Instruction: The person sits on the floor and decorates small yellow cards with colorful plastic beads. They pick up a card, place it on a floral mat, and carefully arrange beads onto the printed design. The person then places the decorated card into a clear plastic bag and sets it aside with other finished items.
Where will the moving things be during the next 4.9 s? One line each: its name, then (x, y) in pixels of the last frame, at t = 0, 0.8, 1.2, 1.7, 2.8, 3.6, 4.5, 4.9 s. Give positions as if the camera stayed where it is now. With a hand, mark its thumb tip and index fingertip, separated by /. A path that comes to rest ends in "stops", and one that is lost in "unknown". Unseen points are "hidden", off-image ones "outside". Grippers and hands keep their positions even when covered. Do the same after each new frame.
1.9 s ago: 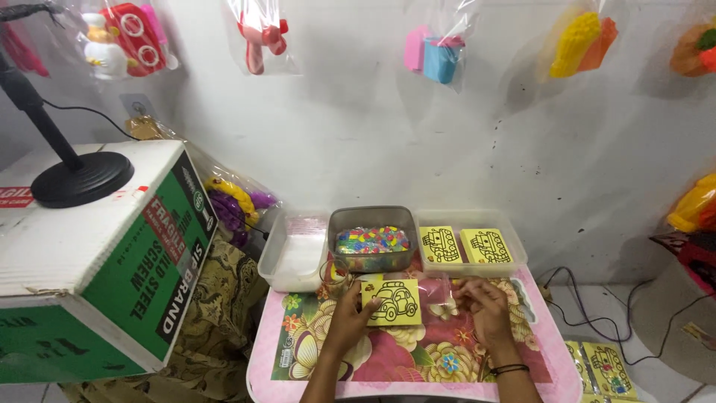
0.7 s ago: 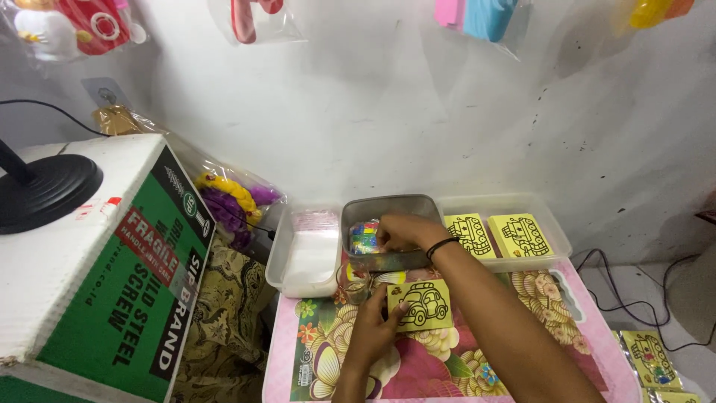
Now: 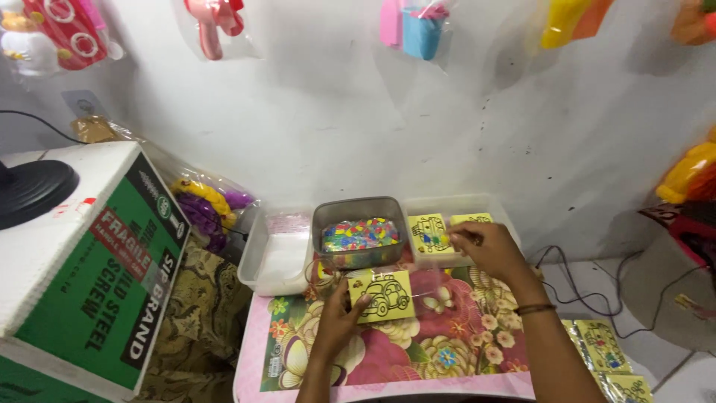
yellow car card in a clear plastic bag: (381, 297) (384, 296) (385, 297) (385, 301) (385, 318) stops
small packet of colorful beads: (434, 238) (419, 286) (390, 294) (382, 294) (385, 307) (380, 302) stops
left hand: (369, 294)/(368, 279) (368, 294)/(366, 278) (371, 298)/(366, 277) (373, 301)/(369, 281) (377, 306)/(376, 302) stops
right hand: (451, 239)/(446, 235) (435, 281)/(429, 278) (411, 288)/(421, 274) (404, 293)/(407, 293) (403, 307)/(410, 313) (399, 303)/(402, 304) stops

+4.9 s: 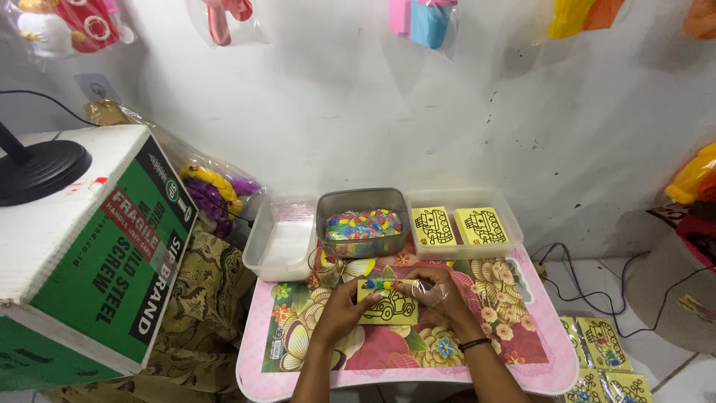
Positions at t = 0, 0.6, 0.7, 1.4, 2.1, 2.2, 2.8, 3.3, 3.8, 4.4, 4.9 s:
yellow car card in a clear plastic bag: (388, 302) (388, 302) (388, 302) (391, 300) (388, 295) (386, 291) (382, 293) (382, 292) (379, 291) (385, 290) (385, 291)
small packet of colorful beads: (377, 285) (375, 286) (375, 287) (375, 283) (371, 279) (368, 276) (366, 276) (367, 275) (363, 275) (370, 274) (371, 275)
left hand: (381, 296)/(382, 288) (379, 293)/(379, 291) (379, 293)/(379, 290) (381, 291)/(382, 289) (372, 283)/(372, 293) (369, 281)/(372, 288) stops
right hand: (399, 289)/(403, 287) (396, 291)/(405, 290) (396, 291)/(405, 290) (395, 287)/(408, 289) (415, 272)/(417, 278) (428, 264)/(426, 270) (444, 257)/(445, 265) (450, 257)/(451, 272) (434, 234)/(436, 244) (386, 229)/(380, 234) (391, 221)/(379, 222)

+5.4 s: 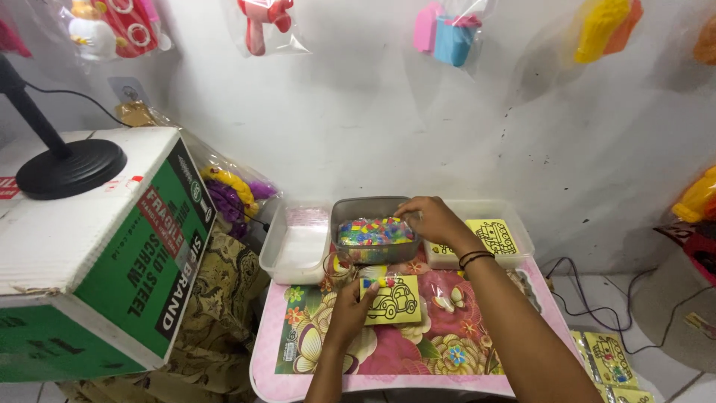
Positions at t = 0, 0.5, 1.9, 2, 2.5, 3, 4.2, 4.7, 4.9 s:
right hand: (407, 220)/(396, 215) (358, 284)/(342, 266) (336, 282)/(335, 279) (337, 279)/(334, 278) (341, 251)/(342, 245) (473, 258)/(475, 257) (474, 295)/(482, 297) (467, 291)/(470, 285) (481, 294)/(477, 286)

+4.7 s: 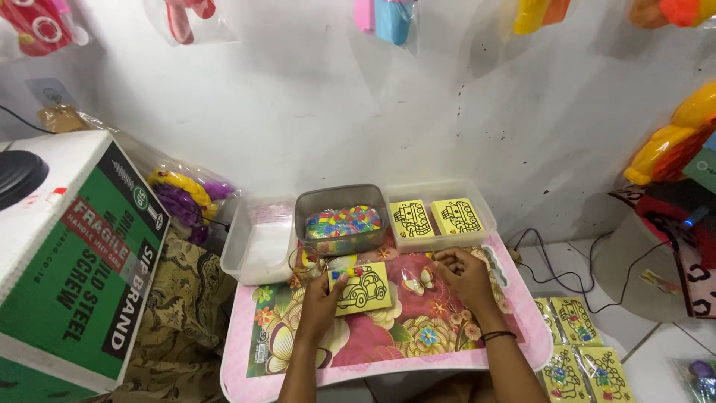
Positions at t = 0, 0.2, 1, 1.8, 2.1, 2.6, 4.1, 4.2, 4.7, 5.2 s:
left hand: (346, 275)/(353, 281) (346, 275)/(351, 281) (347, 276)/(351, 283) (347, 275)/(352, 284) (347, 274)/(352, 283) (342, 272)/(351, 277) (347, 277)/(356, 279) (348, 276)/(356, 279) (360, 287)/(357, 280) (357, 287)/(355, 279)
right hand: (434, 266)/(436, 260) (448, 268)/(444, 260) (443, 261)/(442, 255) (449, 256)/(456, 253) (444, 262)/(449, 259) (435, 272)/(431, 266) (381, 285)/(380, 283) stops

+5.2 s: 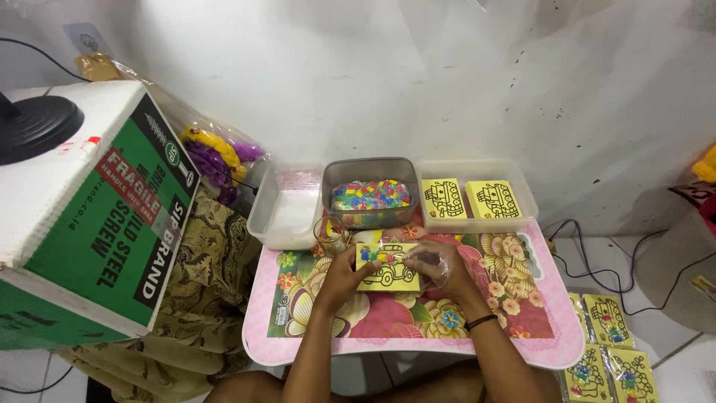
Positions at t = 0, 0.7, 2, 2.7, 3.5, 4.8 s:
yellow car card in a clear plastic bag: (388, 266) (388, 266) (385, 260) (405, 270) (403, 285) (402, 291)
small packet of colorful beads: (377, 256) (377, 256) (371, 251) (405, 284) (404, 301) (404, 306)
left hand: (380, 263)/(378, 254) (383, 264)/(380, 255) (377, 259)/(376, 249) (373, 253)/(377, 249) (381, 261)/(371, 236) (380, 260)/(371, 235)
right hand: (407, 264)/(407, 260) (406, 267)/(405, 262) (442, 236)/(412, 248) (431, 249)/(448, 211) (420, 256)/(415, 240) (416, 260)/(412, 244)

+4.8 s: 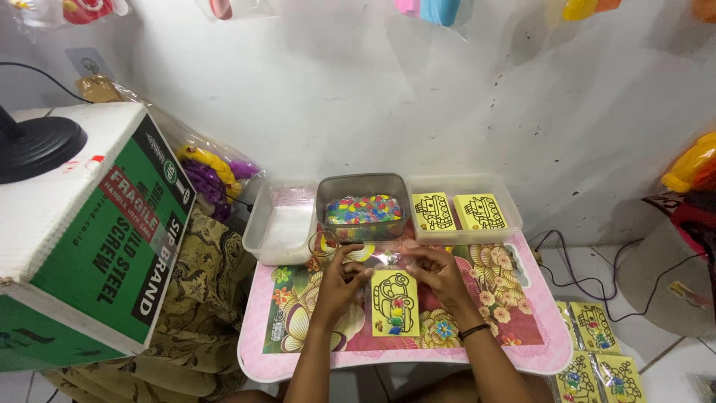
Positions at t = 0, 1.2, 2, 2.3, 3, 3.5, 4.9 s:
yellow car card in a clear plastic bag: (395, 301) (397, 292) (398, 291) (398, 288) (399, 291) (393, 291) (391, 281)
small packet of colorful beads: (397, 317) (399, 305) (400, 305) (401, 302) (401, 304) (395, 305) (395, 293)
left hand: (372, 272)/(363, 247) (370, 267)/(370, 273) (371, 266)/(369, 274) (369, 264)/(368, 277) (374, 267)/(371, 274) (371, 265)/(372, 265) (368, 266)/(368, 257)
right hand: (408, 271)/(403, 255) (407, 268)/(412, 271) (409, 262)/(408, 270) (407, 260)/(409, 263) (406, 261)/(411, 266) (403, 264)/(405, 259) (399, 282)/(403, 232)

